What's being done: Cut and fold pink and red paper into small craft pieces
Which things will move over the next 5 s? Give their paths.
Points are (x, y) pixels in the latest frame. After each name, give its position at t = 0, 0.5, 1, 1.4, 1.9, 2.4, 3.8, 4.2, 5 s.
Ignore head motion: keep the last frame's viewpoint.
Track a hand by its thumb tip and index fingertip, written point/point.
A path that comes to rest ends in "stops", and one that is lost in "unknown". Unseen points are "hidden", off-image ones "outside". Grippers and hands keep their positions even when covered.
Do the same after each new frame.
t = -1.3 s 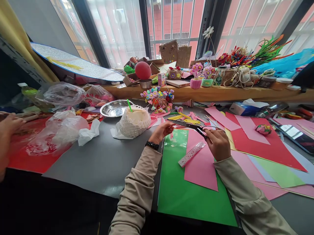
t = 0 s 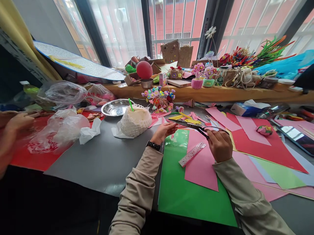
thin pink paper strip: (180, 126) (175, 127) (177, 127) (177, 123) (177, 123) (177, 127) (175, 125) (175, 121) (179, 122)
right hand: (209, 135)/(205, 129) (208, 136)/(203, 130) (209, 136)/(204, 130) (208, 136)/(205, 130) (209, 136)/(205, 131) (209, 135)/(205, 130) (203, 140)/(200, 132) (199, 139)/(198, 133) (200, 139)/(202, 133)

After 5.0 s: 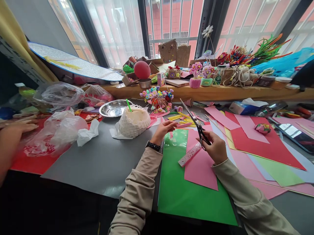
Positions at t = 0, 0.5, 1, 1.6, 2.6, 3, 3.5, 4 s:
black-handled scissors: (199, 128) (190, 129) stops
thin pink paper strip: (178, 122) (182, 126) (180, 125) (179, 123) (178, 124) (178, 124) (178, 126) (180, 129)
left hand: (176, 123)/(177, 124) (183, 127)/(182, 130) (181, 124)/(180, 130) (180, 126)/(181, 124) (179, 126)/(180, 126) (179, 125)/(179, 125) (178, 122)/(179, 128) (180, 126)/(180, 130)

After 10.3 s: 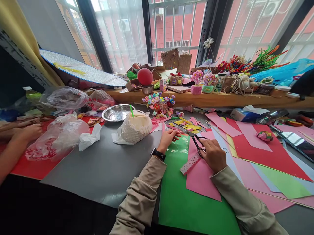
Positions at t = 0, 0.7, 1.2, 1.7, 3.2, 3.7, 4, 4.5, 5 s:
black-handled scissors: (193, 136) (215, 130) (217, 133) (220, 133) stops
thin pink paper strip: (181, 134) (170, 130) (171, 130) (184, 132) stops
pink paper sheet: (201, 172) (201, 172) (201, 172) (201, 172) (202, 167) (196, 152) (199, 145) (197, 138) (191, 136)
small patterned ruler: (191, 163) (191, 163) (191, 163) (196, 162) (209, 133) hidden hidden hidden hidden
left hand: (178, 130)/(180, 134) (171, 131)/(173, 130) (166, 128)/(167, 127) (179, 133)/(177, 136) (197, 152)/(192, 138) (190, 137)/(186, 135) (187, 135)/(185, 134) (188, 136)/(189, 136) (186, 134)/(185, 132)
right hand: (201, 147)/(199, 140) (218, 139)/(220, 135) (218, 139)/(220, 136) (203, 151)/(201, 145) (208, 136)/(209, 132) (213, 135)/(211, 133) (210, 135)/(209, 134) (210, 138)/(204, 129) (195, 147)/(192, 135)

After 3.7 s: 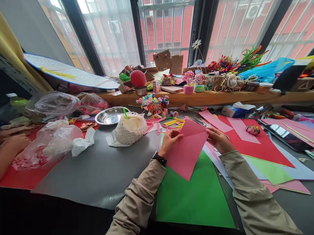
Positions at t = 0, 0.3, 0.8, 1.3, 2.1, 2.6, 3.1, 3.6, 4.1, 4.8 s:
pink paper sheet: (187, 148) (190, 142) (188, 136) (182, 134) (193, 144) (194, 144) (194, 144) (192, 143) (191, 143) (189, 139)
left hand: (184, 136)/(180, 134) (181, 133)/(179, 133) (182, 135)/(183, 135) (179, 133)/(179, 131) (186, 140)/(185, 140) (187, 140)/(186, 141) (186, 139)/(186, 140) (185, 138)/(183, 138) (183, 137)/(182, 138) (180, 135)/(178, 136)
right hand: (205, 132)/(203, 130) (202, 132)/(202, 131) (202, 135)/(197, 126) (188, 145)/(186, 133) (194, 137)/(193, 136) (195, 136)/(194, 135) (195, 136)/(195, 136) (197, 135)/(196, 134) (198, 135)/(197, 135) (197, 137)/(198, 137)

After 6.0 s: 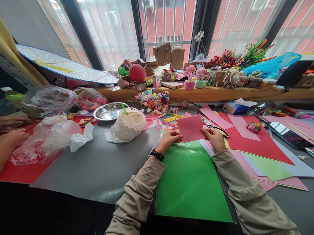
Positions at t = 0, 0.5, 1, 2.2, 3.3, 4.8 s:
pink paper sheet: (191, 129) (191, 128) (185, 133) (183, 147) (188, 148) (188, 148)
left hand: (185, 136)/(182, 137) (185, 136)/(183, 137) (177, 133)/(175, 133) (174, 142)/(173, 134) (186, 154)/(189, 142) unknown
right hand: (201, 129)/(202, 130) (200, 130)/(202, 131) (194, 135)/(196, 137) (187, 154)/(187, 149) (197, 133)/(197, 133) (199, 152)/(195, 150)

